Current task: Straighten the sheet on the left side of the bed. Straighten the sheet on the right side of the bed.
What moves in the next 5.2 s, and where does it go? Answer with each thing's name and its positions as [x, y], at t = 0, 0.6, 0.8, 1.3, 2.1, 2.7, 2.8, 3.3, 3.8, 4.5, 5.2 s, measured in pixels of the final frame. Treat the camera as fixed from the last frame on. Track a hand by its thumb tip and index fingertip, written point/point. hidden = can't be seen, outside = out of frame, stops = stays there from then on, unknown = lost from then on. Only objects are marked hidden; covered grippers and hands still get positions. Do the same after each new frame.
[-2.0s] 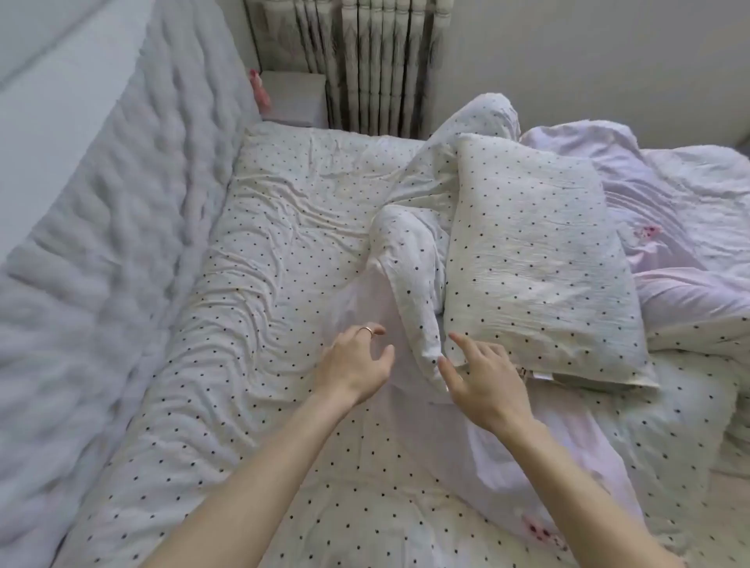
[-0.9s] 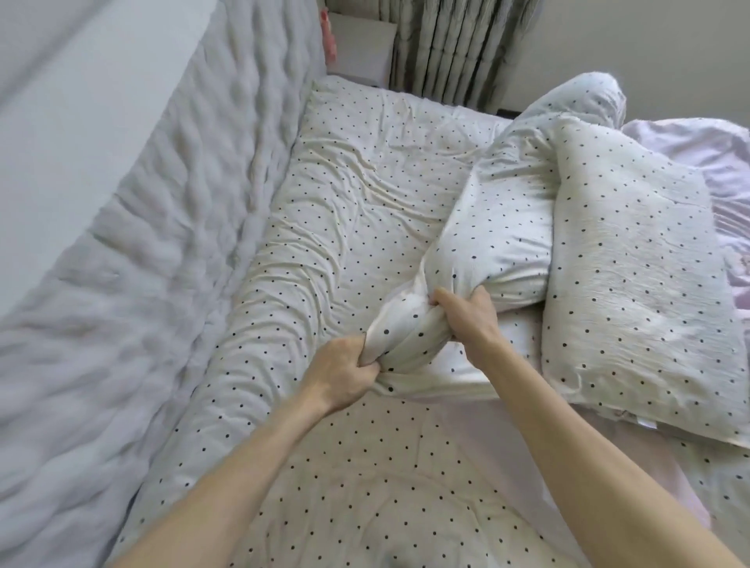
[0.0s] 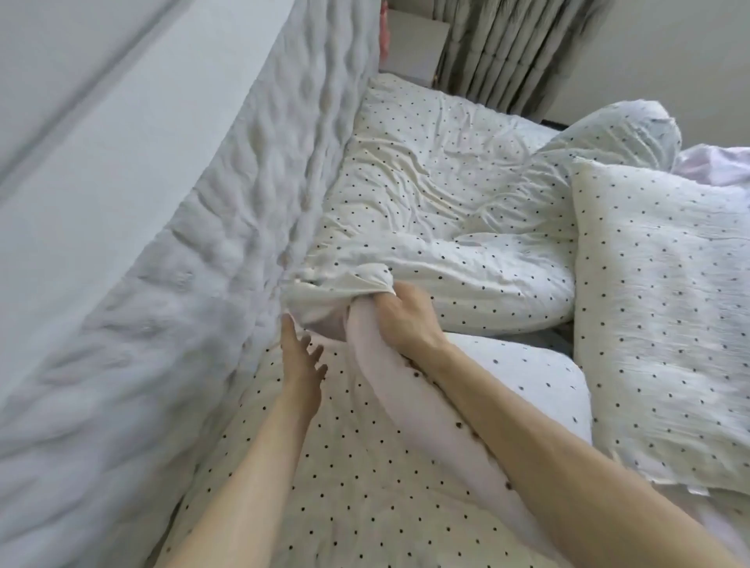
white polka-dot duvet with lilac underside: [504, 293] [416, 422] [385, 465] [231, 551] [404, 412] [477, 307] [475, 313] [381, 287] [382, 259] [376, 338] [432, 490]
left hand: [292, 312]/[310, 316] [310, 536]/[301, 493] outside outside/[59, 544] [271, 428]/[263, 416] [385, 302]/[355, 289] [397, 339]/[374, 324] [289, 223]/[285, 203] [297, 295]/[295, 277] [276, 386]/[271, 358] outside
right hand: [374, 284]/[369, 314] [324, 411]/[334, 417] [275, 474]/[320, 434] [138, 428]/[179, 416] [337, 452]/[353, 426] [415, 309]/[434, 300] [414, 308]/[444, 315] [383, 183]/[384, 181] [322, 286]/[340, 264] [314, 436]/[326, 394] outside

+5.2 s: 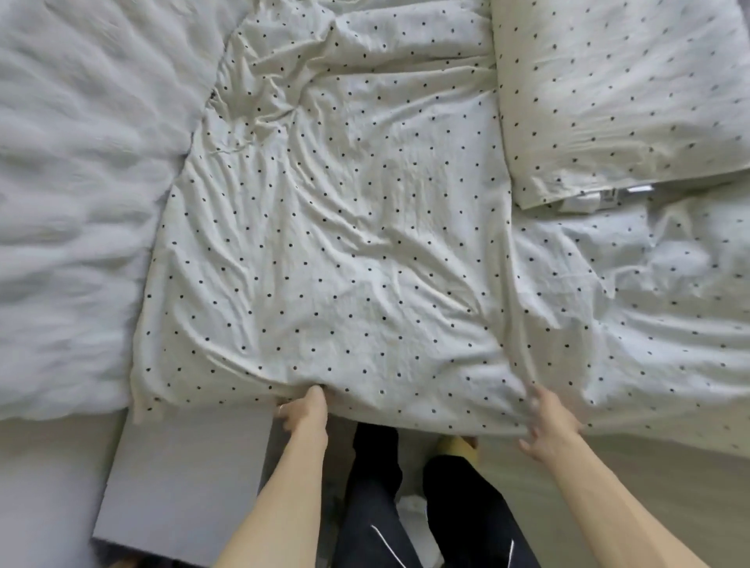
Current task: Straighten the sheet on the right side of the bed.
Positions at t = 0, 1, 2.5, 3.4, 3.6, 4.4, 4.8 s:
white polka-dot duvet with lilac underside: [422, 246] [515, 268] outside outside outside outside outside
left hand: [316, 390]/[289, 410] [514, 371]/[530, 339] outside outside outside outside outside
right hand: [531, 382]/[557, 415] [573, 389]/[583, 353] outside outside outside outside outside

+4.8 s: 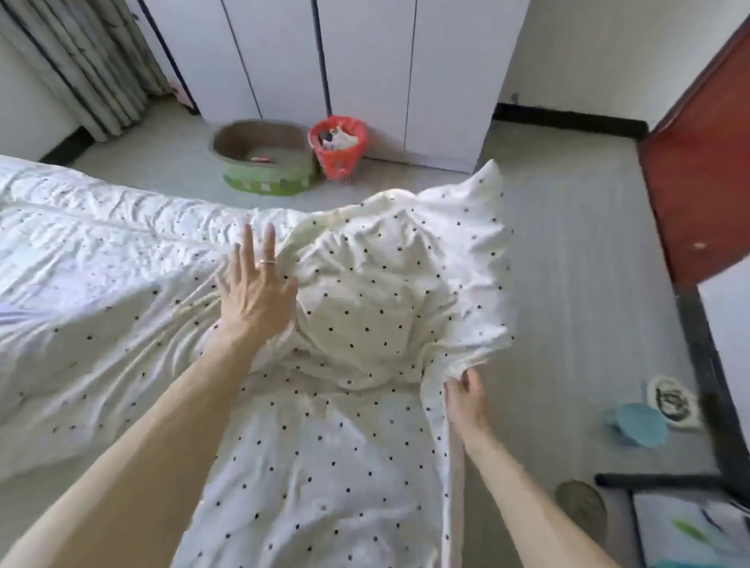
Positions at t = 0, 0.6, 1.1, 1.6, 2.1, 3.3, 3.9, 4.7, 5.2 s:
white polka-dot duvet with lilac underside: [270, 375] [223, 459] [208, 518] [185, 516] [197, 418] [270, 255] [325, 258] [289, 291] [189, 274]
left hand: [295, 276]/[270, 225] [373, 503]/[361, 454] outside/[303, 538] [329, 567]/[324, 519] [286, 337]/[268, 295] [373, 228]/[367, 211] [402, 233]/[388, 213] [374, 268]/[356, 254] [284, 218]/[259, 210]
right hand: [449, 379]/[445, 376] [433, 472]/[437, 501] outside [402, 549]/[394, 485] [398, 305]/[406, 276] [441, 248]/[466, 250] [466, 242]/[468, 247] [418, 248]/[413, 237] [326, 201]/[319, 183]

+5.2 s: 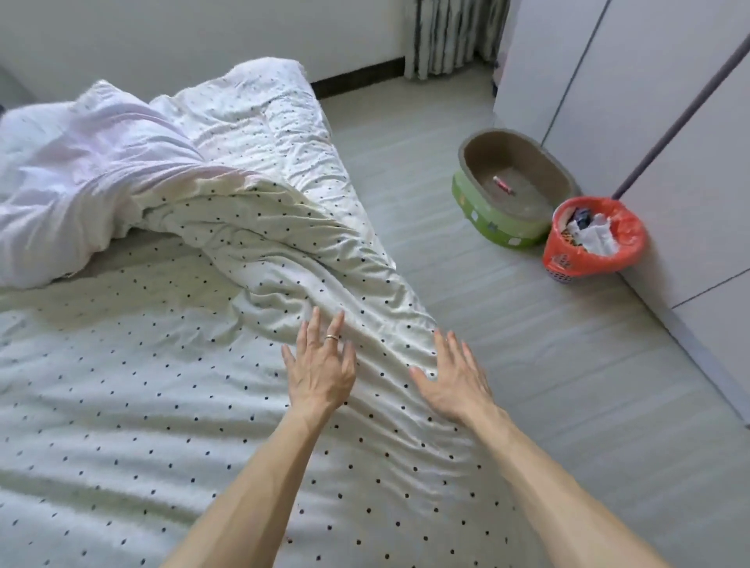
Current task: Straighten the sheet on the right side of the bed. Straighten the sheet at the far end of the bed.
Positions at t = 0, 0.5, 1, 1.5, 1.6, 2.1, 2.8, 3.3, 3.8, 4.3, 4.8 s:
white polka-dot duvet with lilac underside: [187, 340] [158, 295] [219, 321] [207, 325] [192, 319] [137, 279] [159, 222] [185, 149] [229, 120] [229, 182] [241, 248]
left hand: [350, 342]/[340, 308] [331, 308]/[317, 277] [364, 317]/[343, 297] [367, 319]/[354, 320] [351, 305]/[339, 309] [225, 227]/[230, 250] [182, 176]/[176, 227] [247, 102]/[229, 121] [309, 136]/[295, 131] [335, 200]/[315, 195] [381, 279]/[356, 267]
right hand: [412, 364]/[440, 327] [356, 279]/[348, 254] [386, 320]/[371, 292] [403, 260]/[402, 252] [393, 244]/[390, 234] [289, 215]/[277, 191] [361, 157]/[360, 156] [297, 138]/[268, 104] [333, 126]/[329, 112] [361, 176]/[387, 203] [380, 223]/[387, 199]

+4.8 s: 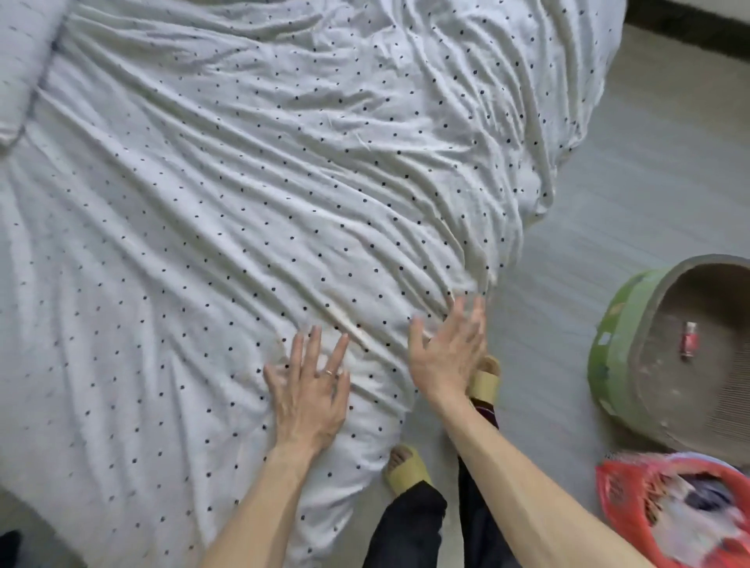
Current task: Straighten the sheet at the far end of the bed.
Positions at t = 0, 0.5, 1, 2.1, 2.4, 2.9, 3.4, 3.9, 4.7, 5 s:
white polka-dot duvet with lilac underside: [234, 223] [236, 211] [278, 121] outside outside outside outside outside outside outside
left hand: [344, 372]/[340, 334] [323, 344]/[322, 340] [428, 201]/[432, 164] outside outside outside outside outside outside outside
right hand: [412, 317]/[458, 292] [361, 322]/[364, 280] [509, 197]/[532, 198] outside outside outside outside outside outside outside

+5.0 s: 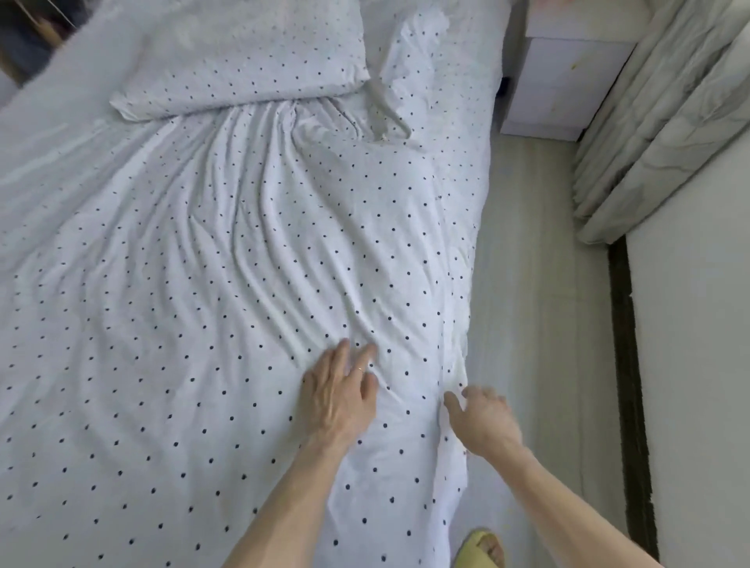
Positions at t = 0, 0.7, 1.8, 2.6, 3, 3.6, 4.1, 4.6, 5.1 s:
white polka-dot duvet with lilac underside: [223, 305] [262, 281] [296, 131] [339, 109] [370, 30] [362, 12] outside outside outside
left hand: [366, 375]/[368, 350] [407, 325]/[401, 306] [382, 131]/[372, 130] [420, 145]/[411, 142] [456, 11]/outside outside outside [479, 7]/[465, 12] outside
right hand: [451, 391]/[467, 394] [481, 319]/[493, 340] [397, 125]/[407, 136] [466, 144]/[466, 148] [488, 49]/[488, 58] [442, 0]/[438, 36] outside [510, 9]/[508, 10] outside

